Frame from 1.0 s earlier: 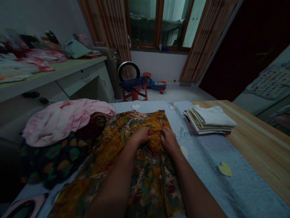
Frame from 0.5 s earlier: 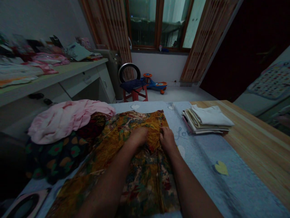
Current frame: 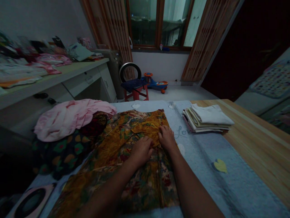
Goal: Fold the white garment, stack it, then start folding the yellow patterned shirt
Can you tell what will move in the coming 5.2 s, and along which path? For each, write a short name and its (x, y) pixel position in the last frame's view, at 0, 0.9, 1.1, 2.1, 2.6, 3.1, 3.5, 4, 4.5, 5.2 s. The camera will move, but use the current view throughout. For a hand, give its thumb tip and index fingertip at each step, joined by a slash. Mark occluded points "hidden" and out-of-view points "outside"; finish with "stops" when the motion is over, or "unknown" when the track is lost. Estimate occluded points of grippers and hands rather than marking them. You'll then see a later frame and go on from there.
left hand: (152, 150)/(152, 146) (152, 142)/(153, 145) (153, 143)/(153, 145) (144, 145)/(150, 142) (146, 141)/(149, 142) (147, 137)/(152, 136) (159, 138)/(161, 138) (159, 139)/(164, 137) (150, 139)/(155, 136) (151, 137)/(156, 135)
right hand: (160, 133)/(159, 128) (164, 131)/(160, 126) (164, 132)/(160, 127) (164, 132)/(160, 128) (166, 131)/(161, 127) (167, 130)/(163, 125) (169, 127)/(167, 124) (167, 126)/(164, 126) (165, 129)/(162, 128) (162, 131)/(157, 129)

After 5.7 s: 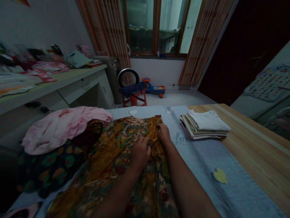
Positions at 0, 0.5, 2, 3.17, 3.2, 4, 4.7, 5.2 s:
left hand: (146, 147)/(151, 141) (146, 145)/(152, 140) (145, 139)/(147, 141) (152, 141)/(154, 141) (152, 142)/(155, 142) (164, 154)/(169, 148) (149, 145)/(154, 142) (145, 146)/(145, 137)
right hand: (160, 129)/(155, 126) (159, 129)/(155, 127) (158, 129)/(154, 127) (158, 128)/(154, 126) (158, 128)/(154, 126) (160, 125)/(158, 123) (162, 129)/(161, 126) (162, 132)/(161, 132)

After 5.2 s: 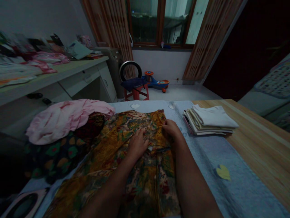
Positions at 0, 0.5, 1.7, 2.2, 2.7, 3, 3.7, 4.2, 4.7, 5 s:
left hand: (146, 140)/(147, 131) (142, 142)/(147, 131) (137, 127)/(139, 129) (135, 130)/(133, 124) (133, 130)/(134, 131) (131, 131)/(132, 132) (138, 142)/(143, 137) (144, 144)/(147, 143) (142, 147)/(144, 148) (141, 145)/(144, 146)
right hand: (164, 126)/(163, 127) (160, 128)/(159, 125) (160, 125)/(159, 121) (158, 125)/(155, 122) (150, 128)/(151, 122) (154, 125)/(152, 122) (157, 121)/(154, 120) (157, 120)/(154, 118) (155, 122)/(153, 119) (154, 121)/(152, 119)

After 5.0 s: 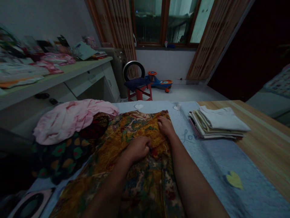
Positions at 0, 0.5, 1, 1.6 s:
left hand: (146, 148)/(149, 148) (147, 151)/(154, 150) (150, 150)/(154, 152) (146, 139)/(144, 143)

